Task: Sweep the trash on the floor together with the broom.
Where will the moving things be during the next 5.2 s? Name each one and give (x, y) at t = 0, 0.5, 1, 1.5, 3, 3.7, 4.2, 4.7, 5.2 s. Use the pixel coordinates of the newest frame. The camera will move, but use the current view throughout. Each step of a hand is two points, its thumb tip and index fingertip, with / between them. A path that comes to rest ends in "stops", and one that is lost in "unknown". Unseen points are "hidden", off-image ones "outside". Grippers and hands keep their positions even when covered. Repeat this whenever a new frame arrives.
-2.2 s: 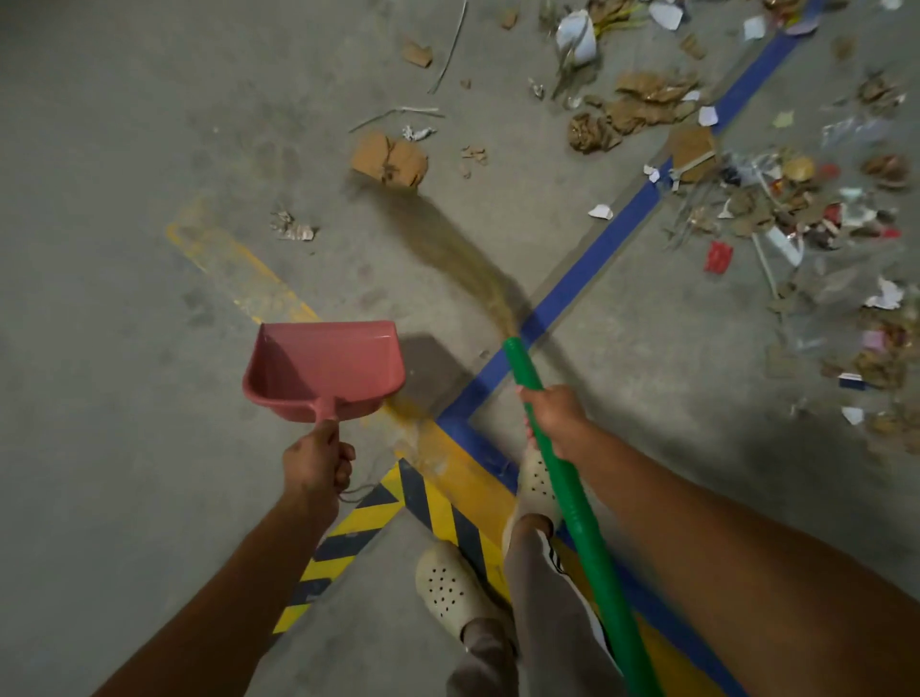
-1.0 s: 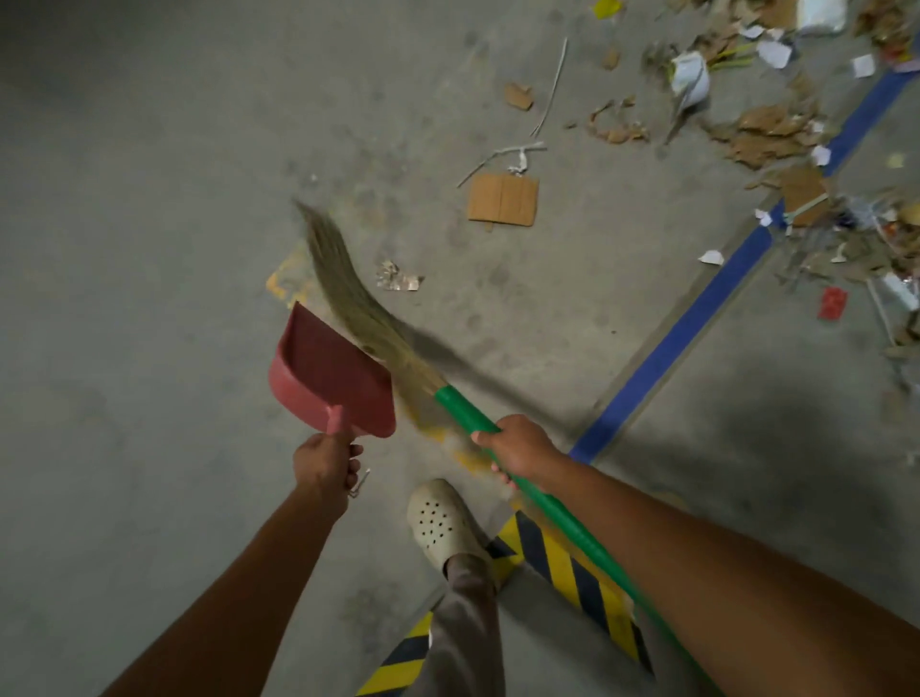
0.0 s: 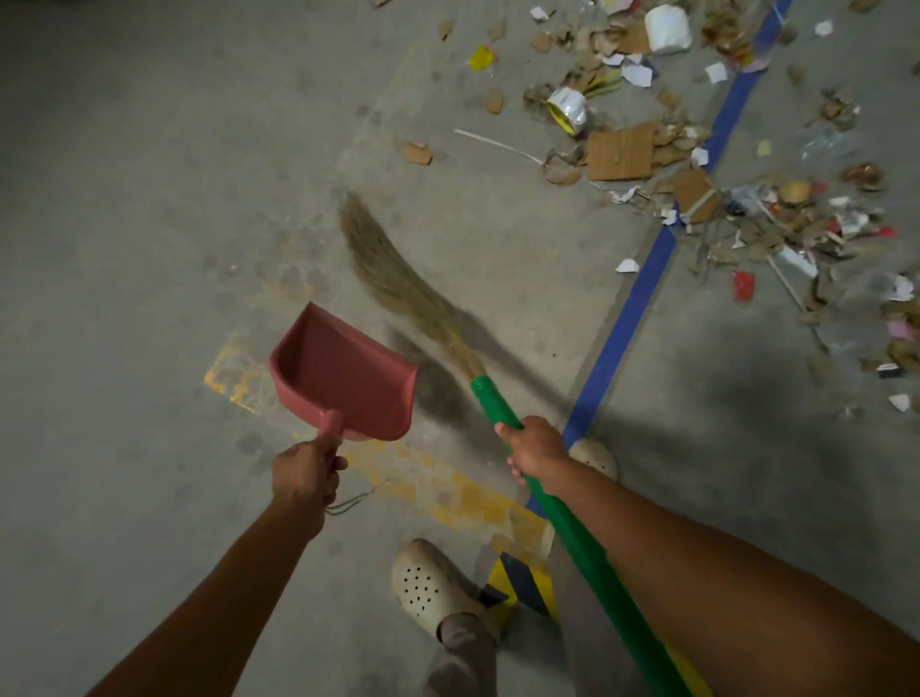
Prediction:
grass broom with green handle: (489, 395) (761, 285) (664, 312) (706, 256) (588, 170) (797, 111) (577, 1) outside outside
red plastic dustpan: (344, 377) (501, 244) (546, 214) (497, 178) (487, 66) (597, 1) outside outside outside
paper, cardboard and plastic scraps: (719, 187) (798, 118) (849, 95) (805, 79) (791, 21) outside outside outside outside
large brown cardboard piece: (621, 152) (840, 33) (775, 61) stops
left hand: (339, 425)/(341, 450) (495, 299)/(497, 320) (543, 258)/(544, 281) (493, 213)/(487, 244) (476, 92)/(472, 121) (575, 32)/(568, 59) outside/(413, 8) outside outside
right hand: (497, 423)/(508, 444) (741, 320)/(730, 347) (678, 346)/(683, 371) (689, 294)/(676, 321) (587, 189)/(591, 211) (758, 141)/(742, 160) (558, 26)/(556, 66) outside/(361, 2) outside/(452, 12)

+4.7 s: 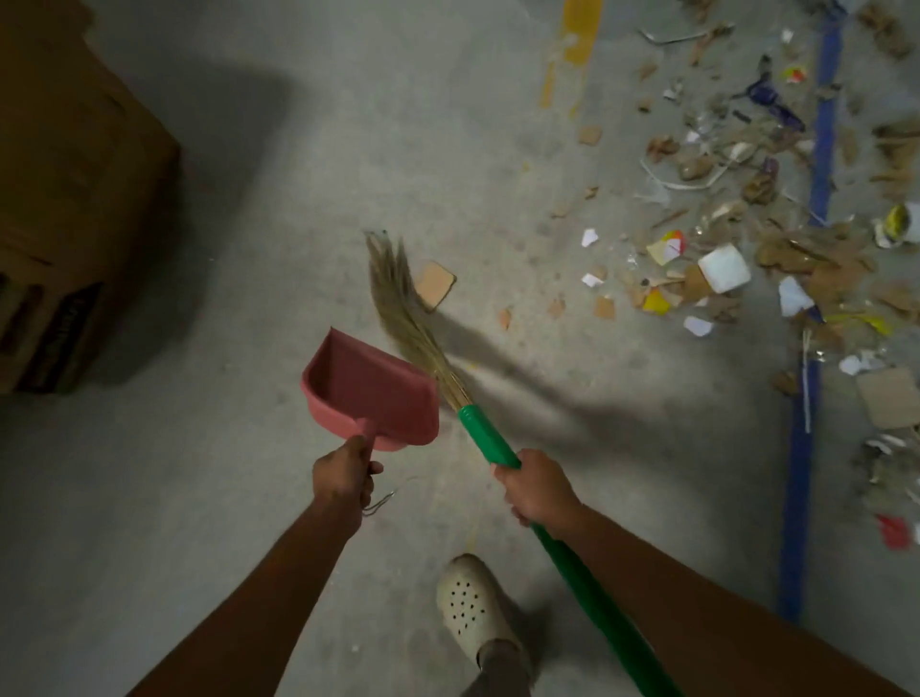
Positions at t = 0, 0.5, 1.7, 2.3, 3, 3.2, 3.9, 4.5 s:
grass broom with green handle: (477, 423) (629, 395) outside (906, 483) outside outside outside outside
red plastic dustpan: (371, 391) (367, 397) (766, 308) (764, 369) (862, 355) (898, 358) outside (894, 440)
paper, cardboard and plastic scraps: (791, 237) (781, 242) outside outside outside outside outside (918, 294)
white paper cup: (724, 269) (741, 269) (877, 187) stops
left hand: (368, 425)/(375, 452) (366, 433)/(371, 462) (750, 341)/(743, 371) (759, 389)/(748, 406) (836, 381)/(840, 396) (864, 384)/(868, 399) (888, 396)/(896, 408) (854, 454)/(856, 465)
right hand: (494, 465)/(505, 476) (606, 432)/(600, 458) outside (906, 513)/(907, 538) outside outside outside outside

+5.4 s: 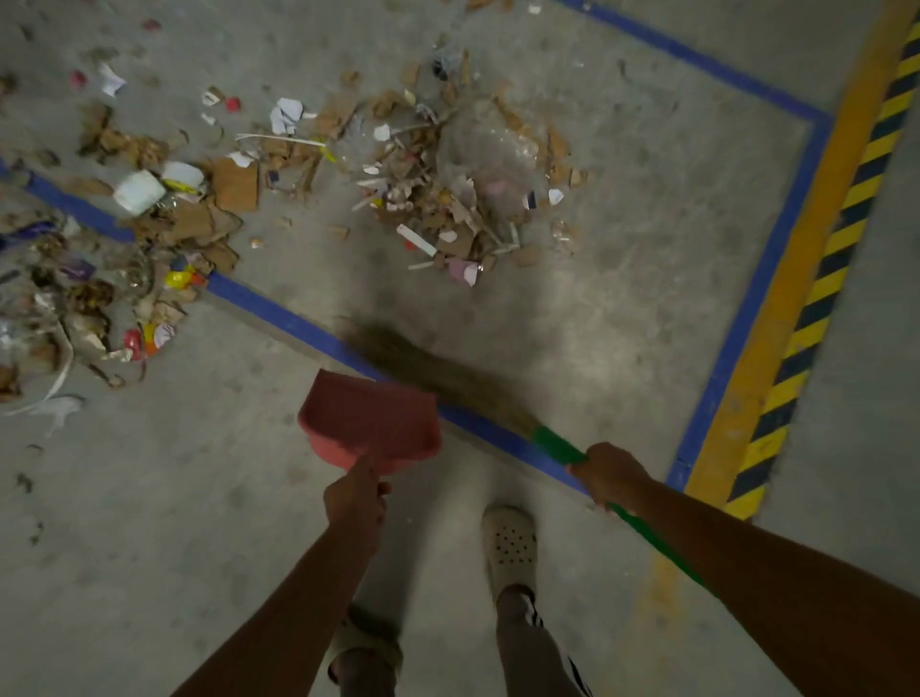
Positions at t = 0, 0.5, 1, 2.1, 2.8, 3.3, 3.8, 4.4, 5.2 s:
grass broom with green handle: (552, 443) (528, 323) (524, 298) (478, 222) (368, 215) (256, 209) (118, 364) (5, 568) (164, 366)
red plastic dustpan: (369, 421) (289, 387) (257, 306) (317, 226) (234, 310) (138, 329) (41, 515) outside outside
paper, cardboard and plastic scraps: (287, 194) (287, 194) (287, 194) (293, 158) (243, 186) (226, 210) (226, 210) (226, 210) (201, 212)
left hand: (373, 459)/(384, 477) (293, 444)/(298, 460) (272, 384)/(266, 387) (331, 286)/(326, 286) (266, 363)/(268, 365) (165, 353)/(205, 374) (75, 524)/(126, 526) outside/(34, 678) (51, 521)/(70, 528)
right hand: (566, 465)/(589, 482) (529, 380)/(548, 392) (475, 372)/(499, 367) (465, 270)/(485, 264) (363, 273)/(384, 263) (297, 264)/(304, 248) (167, 382)/(186, 384) (52, 565)/(73, 547) (196, 385)/(229, 387)

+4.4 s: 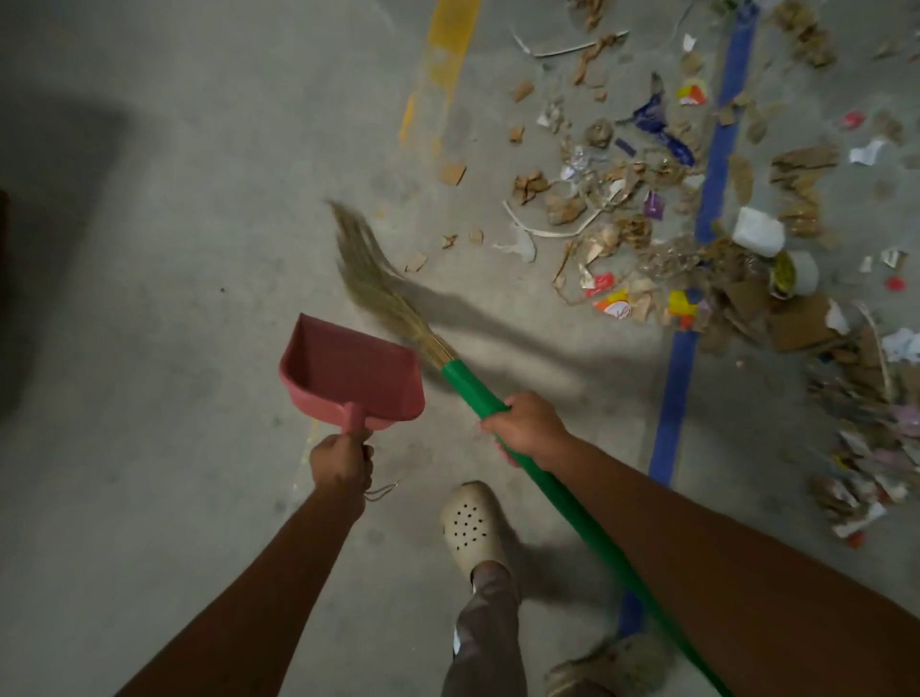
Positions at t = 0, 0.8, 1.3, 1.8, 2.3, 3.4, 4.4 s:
grass broom with green handle: (463, 379) (682, 442) (903, 503) (914, 505) (793, 469) (709, 340) (776, 374)
red plastic dustpan: (352, 374) (523, 355) (651, 389) (697, 390) (598, 355) (517, 236) (649, 234)
paper, cardboard and plastic scraps: (733, 266) (824, 301) outside outside (851, 293) stops
left hand: (361, 406)/(374, 435) (517, 409)/(514, 428) (631, 439)/(625, 459) (676, 443)/(669, 462) (589, 398)/(581, 421) (500, 257)/(511, 282) (641, 245)/(625, 266)
right hand: (479, 427)/(493, 430) (680, 493)/(685, 524) (878, 518)/(861, 550) (886, 553)/(867, 588) (764, 484)/(758, 515) (701, 375)/(705, 397) (762, 398)/(751, 430)

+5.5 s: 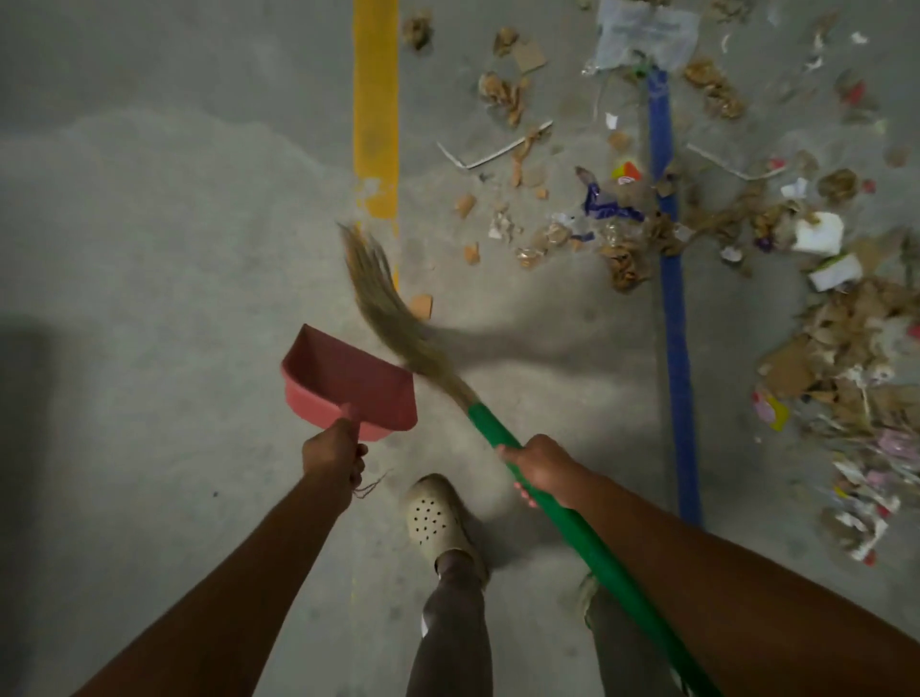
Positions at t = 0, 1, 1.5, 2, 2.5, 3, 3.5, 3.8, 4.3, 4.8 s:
grass broom with green handle: (486, 420) (672, 369) (778, 339) (833, 344) (714, 217) (533, 202) (668, 168) (576, 185) (704, 159) (477, 20)
red plastic dustpan: (349, 384) (499, 295) (625, 271) (642, 242) (582, 199) (437, 154) (467, 134) (485, 132) (471, 111) (366, 17)
paper, cardboard and plastic scraps: (819, 295) (894, 296) outside outside (844, 291) (844, 291) (864, 114) (875, 120) (875, 90) (815, 229)
left hand: (356, 407)/(359, 436) (488, 327)/(488, 350) (600, 306)/(603, 323) (619, 274)/(623, 289) (573, 226)/(571, 261) (434, 180)/(428, 207) (452, 167)/(452, 185) (472, 163)/(471, 180) (454, 146)/(458, 158) (364, 47)/(363, 75)
right hand: (501, 447)/(515, 472) (660, 392)/(652, 415) (762, 384)/(744, 406) (812, 363)/(782, 388) (711, 263)/(702, 287) (539, 223)/(548, 247) (648, 201)/(624, 224) (578, 214)/(579, 239) (680, 186)/(651, 201) (478, 59)/(472, 90)

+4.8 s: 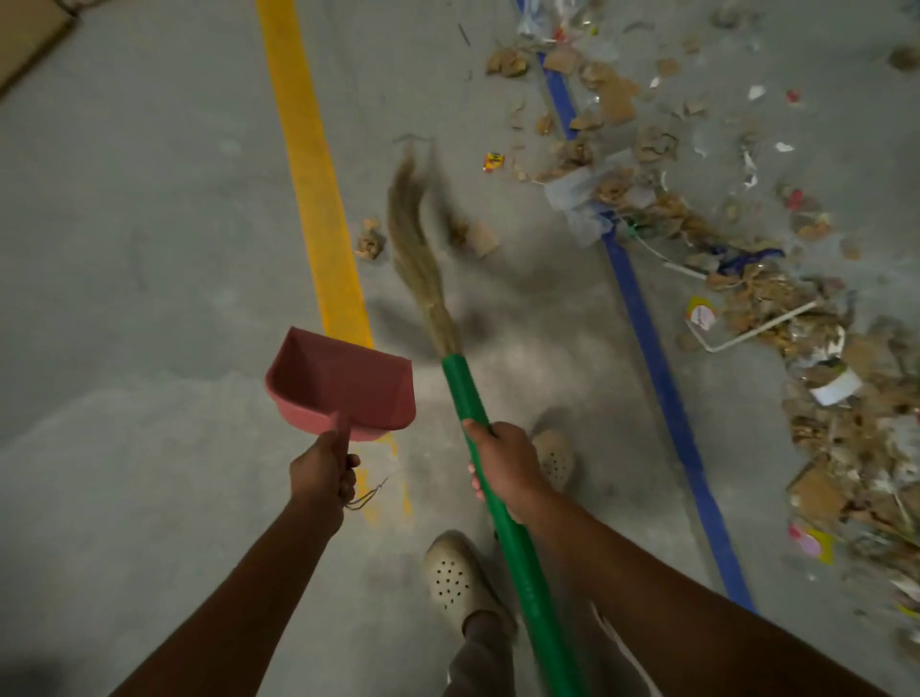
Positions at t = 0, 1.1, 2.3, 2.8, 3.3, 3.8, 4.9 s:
grass broom with green handle: (457, 375) (525, 264) (706, 259) (532, 124) (524, 149) (703, 190) (547, 25)
red plastic dustpan: (342, 384) (418, 231) (542, 178) (420, 71) (430, 84) (568, 78) outside
paper, cardboard and plastic scraps: (798, 338) (798, 338) (902, 258) (795, 165) (795, 165) (882, 181) (790, 174)
left hand: (347, 416)/(352, 443) (408, 268)/(416, 282) (510, 210)/(520, 217) (393, 110)/(399, 118) (411, 115)/(412, 123) (537, 101)/(534, 109) outside
right hand: (469, 419)/(470, 451) (528, 301)/(529, 327) (682, 286)/(653, 307) (520, 158)/(514, 182) (515, 169)/(513, 182) (670, 195)/(645, 211) (532, 43)/(527, 74)

